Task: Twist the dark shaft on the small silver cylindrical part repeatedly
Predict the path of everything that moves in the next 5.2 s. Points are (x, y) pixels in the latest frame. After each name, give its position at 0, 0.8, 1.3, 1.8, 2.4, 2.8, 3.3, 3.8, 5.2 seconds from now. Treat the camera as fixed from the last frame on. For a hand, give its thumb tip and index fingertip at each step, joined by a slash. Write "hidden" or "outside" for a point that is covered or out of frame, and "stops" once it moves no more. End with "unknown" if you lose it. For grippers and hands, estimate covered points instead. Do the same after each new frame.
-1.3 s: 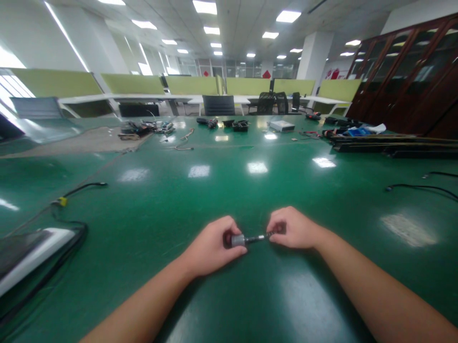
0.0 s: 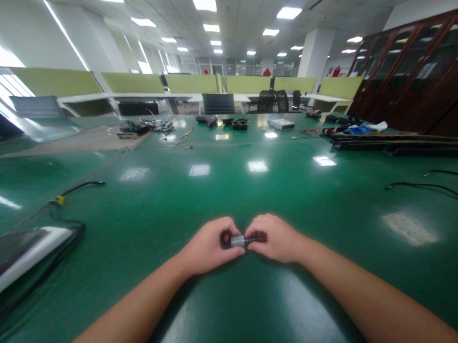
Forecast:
right hand: (250, 247)/(247, 243) (251, 247)/(249, 243) (256, 246)/(253, 243) (262, 244)/(261, 241) (272, 238)/(269, 236) (257, 243)/(257, 241) (251, 246)/(245, 240) (249, 247)/(247, 243) (261, 243)/(263, 239)

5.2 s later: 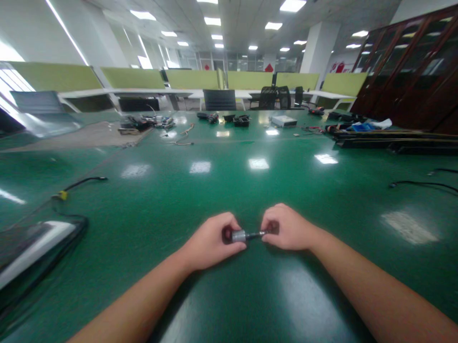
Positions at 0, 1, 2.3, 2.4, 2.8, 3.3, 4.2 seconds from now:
right hand: (263, 239)/(265, 236) (252, 244)/(254, 241) (250, 243)/(248, 239) (250, 242)/(248, 238) (252, 242)/(251, 239) (255, 243)/(255, 238) (271, 228)/(272, 225)

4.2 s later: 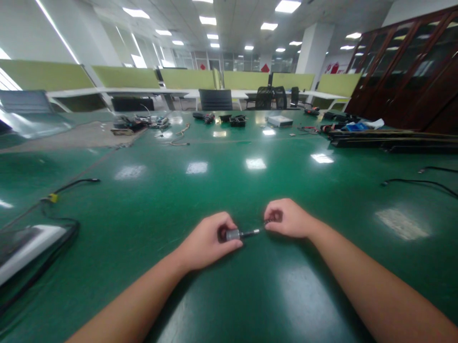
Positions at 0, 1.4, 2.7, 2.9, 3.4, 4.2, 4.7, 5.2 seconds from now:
right hand: (267, 227)/(267, 225) (248, 242)/(244, 240) (263, 237)/(263, 235) (267, 236)/(267, 233) (252, 242)/(253, 238) (247, 242)/(244, 239) (247, 244)/(243, 241) (249, 245)/(246, 242)

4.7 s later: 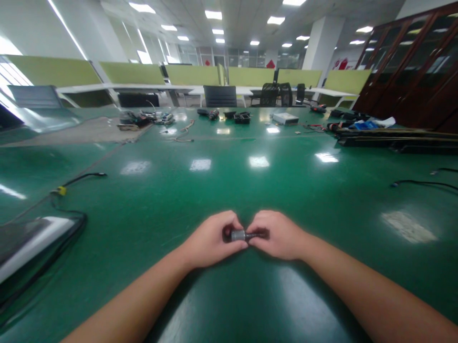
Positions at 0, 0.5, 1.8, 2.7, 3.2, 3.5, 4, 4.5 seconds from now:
right hand: (251, 242)/(247, 239) (253, 244)/(250, 240) (272, 237)/(271, 236) (250, 244)/(248, 238) (252, 240)/(248, 236) (252, 240)/(250, 238) (255, 240)/(254, 237) (263, 238)/(262, 236)

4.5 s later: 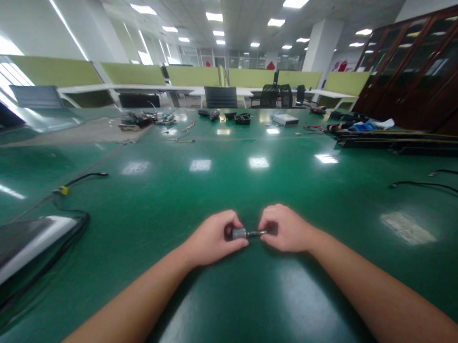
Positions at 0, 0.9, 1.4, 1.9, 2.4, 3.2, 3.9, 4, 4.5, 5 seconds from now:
right hand: (264, 237)/(263, 235) (269, 236)/(267, 234) (254, 239)/(249, 236) (253, 238)/(249, 236) (255, 240)/(251, 237) (260, 239)/(255, 236) (262, 238)/(261, 235) (264, 238)/(263, 235) (270, 235)/(269, 233) (271, 234)/(269, 232)

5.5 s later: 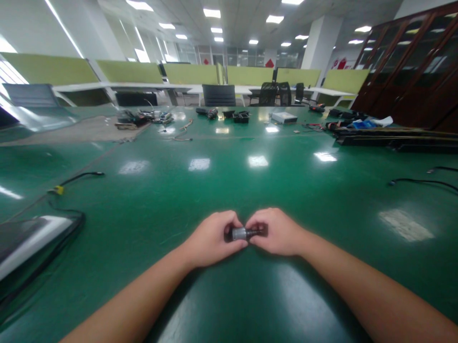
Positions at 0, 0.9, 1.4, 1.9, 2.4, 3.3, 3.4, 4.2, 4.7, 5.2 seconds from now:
right hand: (254, 240)/(247, 235) (254, 240)/(252, 237) (260, 238)/(258, 235) (270, 234)/(268, 233) (270, 234)/(268, 233) (250, 241)/(245, 237) (251, 241)/(245, 237) (251, 238)/(247, 237) (255, 237)/(251, 237) (254, 237)/(253, 235)

